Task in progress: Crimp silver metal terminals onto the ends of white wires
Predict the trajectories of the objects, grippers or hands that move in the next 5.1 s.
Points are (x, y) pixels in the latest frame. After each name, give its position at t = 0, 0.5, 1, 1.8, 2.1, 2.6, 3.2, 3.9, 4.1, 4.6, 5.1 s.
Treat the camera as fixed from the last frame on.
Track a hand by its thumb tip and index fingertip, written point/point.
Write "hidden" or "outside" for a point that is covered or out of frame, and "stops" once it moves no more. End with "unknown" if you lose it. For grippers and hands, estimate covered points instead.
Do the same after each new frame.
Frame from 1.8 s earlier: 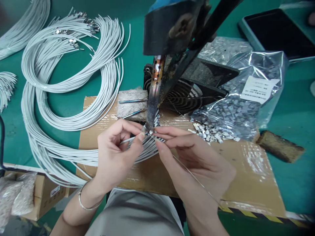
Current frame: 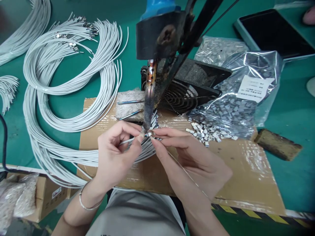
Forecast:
thin silver solder wire: (185, 170) (184, 173) (182, 173) (275, 193) (226, 182) (242, 189) (206, 198) (204, 202) (201, 197) (207, 203) (192, 190)
white wire with silver terminal: (125, 141) (126, 142) (126, 142) (146, 182) (147, 180) (154, 178) stops
white wire: hidden hidden hidden hidden hidden (144, 171) (138, 176) (139, 172) stops
small silver metal terminal: hidden hidden hidden hidden (185, 146) (196, 153) (163, 172) (163, 173) (163, 175) (163, 177) (159, 171)
left hand: (142, 136)/(142, 140) (142, 136)/(142, 141) (142, 136)/(142, 141) (134, 172)/(145, 167) (130, 165)/(138, 166) (126, 174)/(134, 176) (157, 168)/(155, 177) (154, 168)/(153, 174) (152, 167)/(153, 175) (153, 167)/(146, 174) (153, 160)/(147, 170)
right hand: (155, 141)/(156, 146) (154, 141)/(155, 146) (155, 142)/(155, 148) (233, 149)/(213, 150) (189, 147)/(185, 146) (196, 149)/(198, 153) (164, 171)/(162, 170) (163, 171)/(158, 169) (162, 171)/(159, 171) (161, 174)/(158, 180) (159, 166)/(157, 173)

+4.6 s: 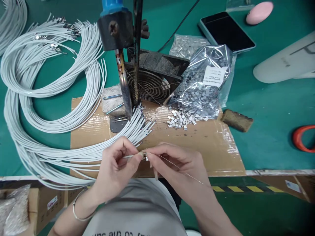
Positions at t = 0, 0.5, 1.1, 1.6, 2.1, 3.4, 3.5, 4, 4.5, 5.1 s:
thin silver solder wire: (180, 168) (170, 163) (170, 162) (179, 154) (178, 156) (175, 165) (175, 165) (173, 176) (181, 161) (179, 163)
white wire: (127, 157) (127, 158) (125, 155) (123, 151) (124, 154) (123, 153) (123, 153) (124, 153) stops
small silver metal terminal: (146, 157) (144, 153) (141, 153) (140, 144) (144, 146) (142, 149) (142, 149) (143, 149) (148, 146) (145, 148)
left hand: (140, 152)/(134, 159) (139, 146)/(135, 155) (138, 147)/(138, 152) (134, 143)/(135, 148) (138, 149)/(137, 153) (136, 144)/(135, 150) (136, 145)/(135, 151) (137, 146)/(137, 152) stops
right hand: (146, 155)/(142, 159) (143, 149)/(141, 155) (140, 149)/(139, 150) (150, 139)/(150, 143) (147, 142)/(144, 143) (145, 149)/(141, 149) (145, 149)/(142, 149) (150, 151)/(144, 152) (152, 142)/(150, 144) (149, 145)/(145, 143)

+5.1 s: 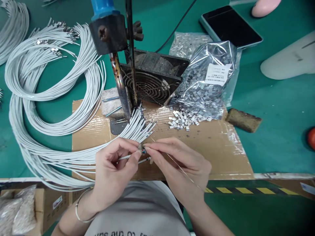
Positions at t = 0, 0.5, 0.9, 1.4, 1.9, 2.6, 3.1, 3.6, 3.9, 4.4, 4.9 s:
thin silver solder wire: (179, 167) (163, 142) (176, 162) (171, 154) (171, 152) (169, 148) stops
white wire: (125, 157) (123, 151) (117, 144) (114, 138) (113, 135) (111, 133) stops
small silver metal terminal: (145, 151) (146, 143) (139, 134) (134, 127) (133, 125) stops
left hand: (138, 150)/(138, 156) (137, 146)/(136, 149) (133, 138)/(130, 140) (129, 131)/(127, 133) (128, 128)/(125, 131) stops
right hand: (148, 147)/(144, 147) (163, 143)/(150, 133) (153, 141)/(156, 150) (144, 137)/(148, 143) (143, 135)/(146, 139) (142, 132)/(146, 137) (142, 132)/(145, 137) (141, 134)/(145, 136) (142, 132)/(144, 137) (141, 132)/(143, 137) (140, 132)/(141, 136)

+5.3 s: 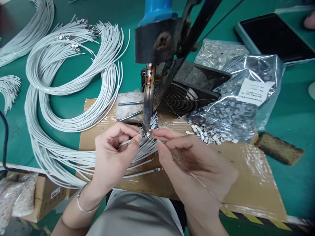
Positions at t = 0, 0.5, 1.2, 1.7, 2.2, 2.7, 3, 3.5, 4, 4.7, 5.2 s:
thin silver solder wire: (192, 174) (192, 174) (190, 173) (190, 173) (188, 172) (187, 173) (201, 184) (276, 183) (295, 224) (255, 190) (277, 217)
white wire: (125, 142) (125, 142) (126, 142) (126, 143) (126, 143) (126, 143) (127, 151) (138, 207) (146, 175) (157, 175) (157, 175)
white wire: hidden hidden hidden hidden hidden hidden hidden hidden hidden (134, 171) (138, 176)
small silver metal terminal: (148, 134) (148, 134) (148, 134) (149, 135) (149, 135) (148, 136) (153, 142) (157, 157) (160, 169) (162, 171) (162, 171)
small silver metal terminal: hidden hidden hidden hidden hidden hidden hidden hidden hidden (204, 146) (208, 162)
left hand: (143, 137)/(139, 140) (142, 136)/(140, 140) (142, 137)/(141, 141) (144, 140)/(141, 141) (143, 137)/(141, 142) (143, 139)/(141, 141) (144, 146)/(143, 152) (159, 216)/(169, 228) (131, 162)/(137, 163) (134, 172)/(139, 170) (156, 172)/(154, 178)
right hand: (157, 145)/(161, 152) (156, 144)/(161, 151) (156, 144)/(160, 152) (157, 145)/(160, 151) (155, 145)/(158, 150) (155, 145)/(157, 150) (169, 144)/(171, 150) (310, 172)/(241, 161) (275, 162)/(218, 161) (209, 149)/(205, 145) (211, 167)/(210, 167)

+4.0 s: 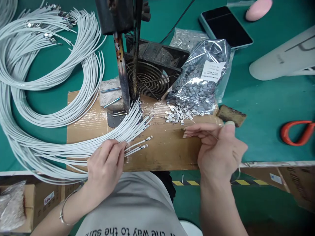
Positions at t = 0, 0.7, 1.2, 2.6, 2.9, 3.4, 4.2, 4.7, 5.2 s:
thin silver solder wire: (235, 161) (215, 147) (228, 161) (174, 156) (173, 155) (175, 157) (170, 170) (176, 156) (180, 156)
white wire: (133, 151) (140, 147) stops
small silver metal terminal: hidden (180, 122) (183, 134) (142, 147) (142, 148) (144, 155) (141, 146) (142, 148) (144, 144)
left hand: (120, 145)/(125, 145) (122, 152)/(126, 148) (141, 147)/(140, 153) (140, 146)/(134, 155) (142, 145)/(134, 155) (142, 151)/(135, 161) (135, 144)/(137, 150) (135, 146)/(136, 147) (135, 144)/(134, 147)
right hand: (224, 121)/(189, 130) (183, 123)/(180, 121) (185, 138)/(185, 138) (141, 148)/(140, 146) (141, 147)/(138, 146) (139, 158)/(143, 156) (142, 147)/(136, 149) (142, 146)/(139, 141) (147, 143)/(143, 142)

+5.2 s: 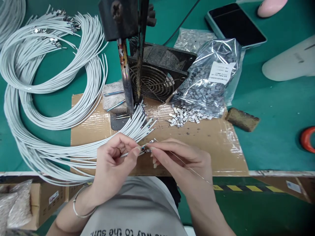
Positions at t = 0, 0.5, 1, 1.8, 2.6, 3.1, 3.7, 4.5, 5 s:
thin silver solder wire: (186, 165) (185, 188) (185, 166) (185, 164) (168, 143) (178, 157) (172, 146) (172, 145) (171, 144)
white wire: (125, 155) (125, 155) (125, 156) (127, 157) (126, 151) (118, 138) (114, 132) stops
small silver metal terminal: (147, 149) (146, 150) (148, 152) (148, 151) (150, 143) (140, 128) (133, 121) stops
left hand: (138, 149)/(137, 152) (140, 150)/(136, 153) (138, 150)/(138, 155) (141, 151)/(141, 156) (140, 148)/(137, 149) (133, 133)/(129, 135) (129, 128)/(126, 128) stops
right hand: (151, 149)/(147, 148) (155, 152)/(144, 151) (150, 149)/(145, 150) (148, 148)/(148, 149) (169, 141)/(155, 133) (150, 136)/(154, 143) (143, 129)/(148, 136) (144, 129)/(148, 133) (143, 127)/(146, 131)

